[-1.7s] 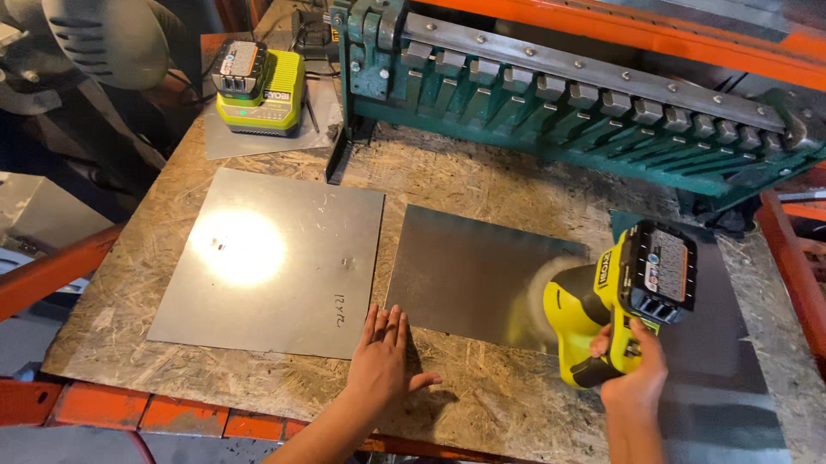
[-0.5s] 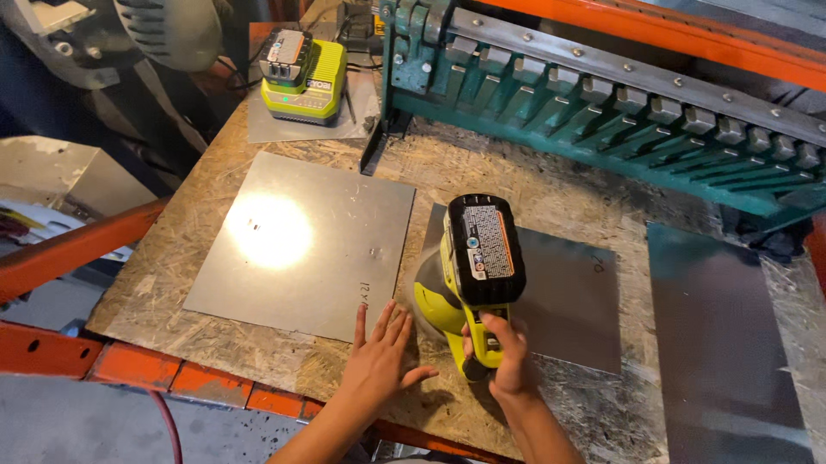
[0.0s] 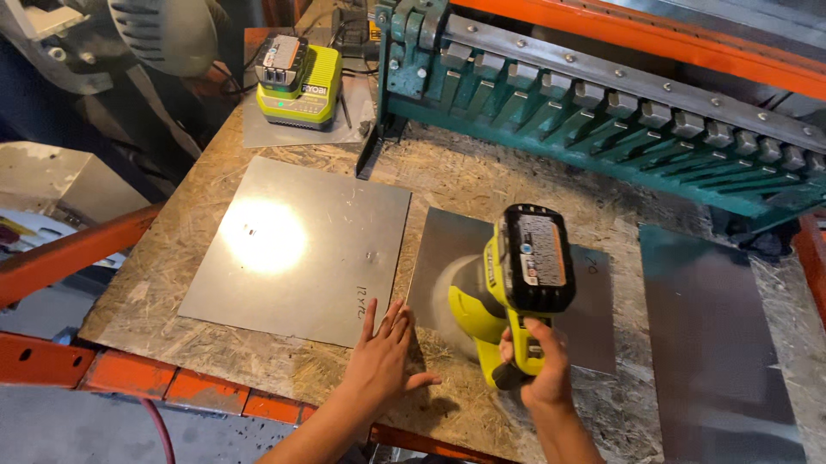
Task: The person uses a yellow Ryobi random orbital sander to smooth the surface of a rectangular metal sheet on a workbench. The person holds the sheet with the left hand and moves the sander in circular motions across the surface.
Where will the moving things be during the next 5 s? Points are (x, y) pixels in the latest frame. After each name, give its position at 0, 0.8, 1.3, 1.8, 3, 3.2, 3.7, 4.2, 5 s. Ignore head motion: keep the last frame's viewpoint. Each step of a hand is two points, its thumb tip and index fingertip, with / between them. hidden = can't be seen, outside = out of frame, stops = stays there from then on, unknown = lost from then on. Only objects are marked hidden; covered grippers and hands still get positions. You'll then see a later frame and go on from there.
yellow Ryobi orbital sander: (508, 291) (618, 321) (604, 316) (520, 282) (557, 274) (588, 283) (637, 296) (618, 287) (517, 252)
left hand: (443, 383)/(410, 312) (450, 383)/(430, 320) stops
right hand: (529, 324)/(511, 335) (644, 347)/(623, 352) (633, 341)/(610, 343) (543, 310)/(522, 322) (579, 298)/(567, 303) (609, 304)/(596, 305) (659, 315)/(648, 312) (638, 304)/(625, 301) (535, 276)/(518, 291)

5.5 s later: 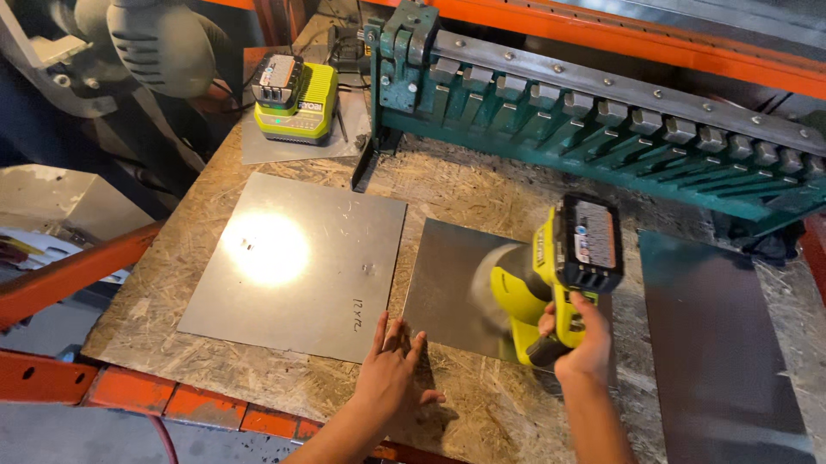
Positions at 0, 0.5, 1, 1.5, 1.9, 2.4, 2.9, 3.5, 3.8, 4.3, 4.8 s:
yellow Ryobi orbital sander: (552, 277) (612, 296) (640, 304) (588, 282) (535, 264) (506, 254) (521, 255) (560, 269) (581, 277) (587, 278) (545, 264)
right hand: (574, 297)/(563, 298) (630, 316)/(617, 313) (662, 321)/(645, 324) (606, 300)/(595, 300) (558, 283)/(547, 287) (525, 273)/(502, 288) (537, 274)/(520, 289) (580, 288)/(569, 292) (602, 295)/(588, 300) (607, 295)/(592, 299) (564, 282)/(553, 285)

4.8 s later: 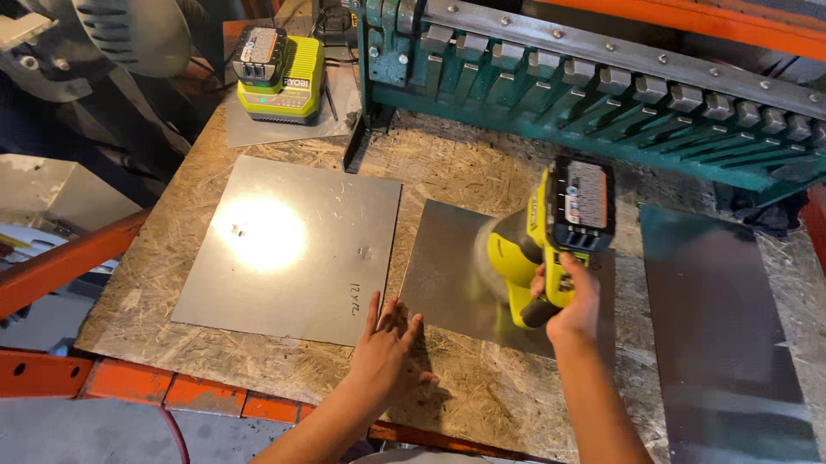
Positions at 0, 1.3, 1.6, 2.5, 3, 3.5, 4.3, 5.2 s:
yellow Ryobi orbital sander: (545, 240) (488, 213) (521, 226) (635, 265) (583, 264) (512, 248) (474, 254) (606, 285)
small dark rectangular metal sheet: (501, 278) (503, 280) (505, 282) (513, 283) (506, 283) (510, 288) (520, 290) (521, 282)
left hand: (442, 380)/(423, 314) (441, 383)/(420, 315) (448, 384)/(423, 318) (448, 387)/(422, 325) (449, 391)/(423, 323) (449, 393)/(423, 324) (414, 368)/(423, 331) (498, 396)/(501, 332)
right hand: (565, 257)/(552, 261) (502, 229)/(493, 245) (538, 242)/(526, 253) (653, 281)/(636, 280) (606, 285)/(597, 285) (532, 271)/(519, 283) (489, 280)/(477, 295) (627, 310)/(607, 321)

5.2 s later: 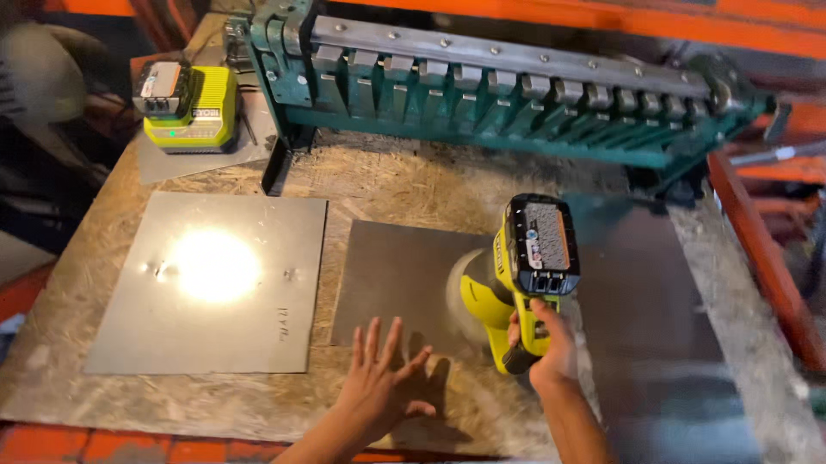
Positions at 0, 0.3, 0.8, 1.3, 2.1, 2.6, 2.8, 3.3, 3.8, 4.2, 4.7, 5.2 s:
yellow Ryobi orbital sander: (516, 281) (516, 269) (504, 277) (434, 285) (408, 285) (464, 300) (486, 304) (522, 300) (546, 306) (529, 287) (535, 282) (515, 260)
small dark rectangular metal sheet: (441, 289) (442, 293) (444, 292) (433, 295) (430, 294) (429, 295) (426, 295) (433, 296) (434, 291) (433, 288) (434, 287) (425, 282)
left hand: (432, 405)/(424, 341) (466, 390)/(453, 331) (412, 400)/(398, 342) (374, 411)/(363, 346) (370, 412)/(355, 348) (371, 411)/(357, 349) (372, 411)/(358, 348) (370, 409)/(363, 347) (373, 409)/(367, 344) (375, 406)/(368, 344) (373, 407)/(368, 346) (375, 414)/(369, 345)
right hand: (536, 302)/(522, 315) (541, 290)/(524, 304) (522, 296)/(502, 312) (453, 308)/(436, 325) (425, 309)/(411, 330) (478, 323)/(466, 337) (502, 327)/(492, 329) (540, 320)/(528, 329) (565, 325)/(549, 335) (546, 308)/(534, 317) (553, 298)/(542, 307) (531, 271)/(524, 280)

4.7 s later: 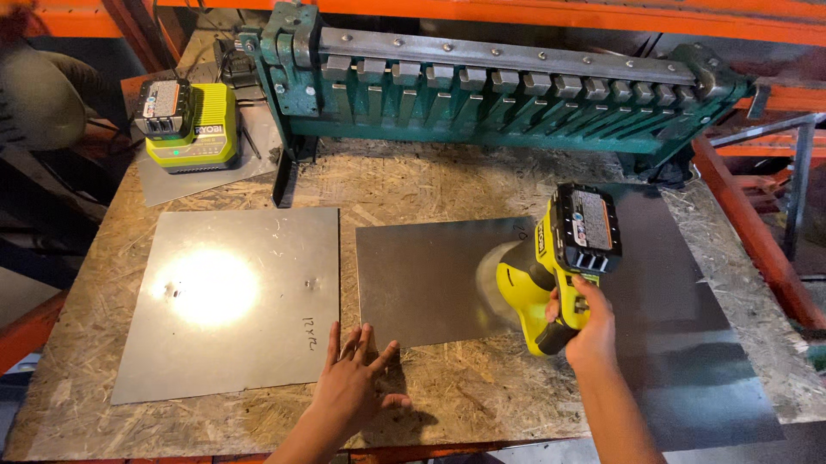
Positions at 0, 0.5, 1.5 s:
yellow Ryobi orbital sander: (558, 266) (537, 246) (502, 251)
small dark rectangular metal sheet: (457, 280) (448, 276) (434, 288)
left hand: (412, 402)/(397, 344) (416, 408)/(398, 343) (384, 366)/(367, 341)
right hand: (577, 280)/(566, 289) (554, 256)/(546, 265) (526, 260)/(518, 270)

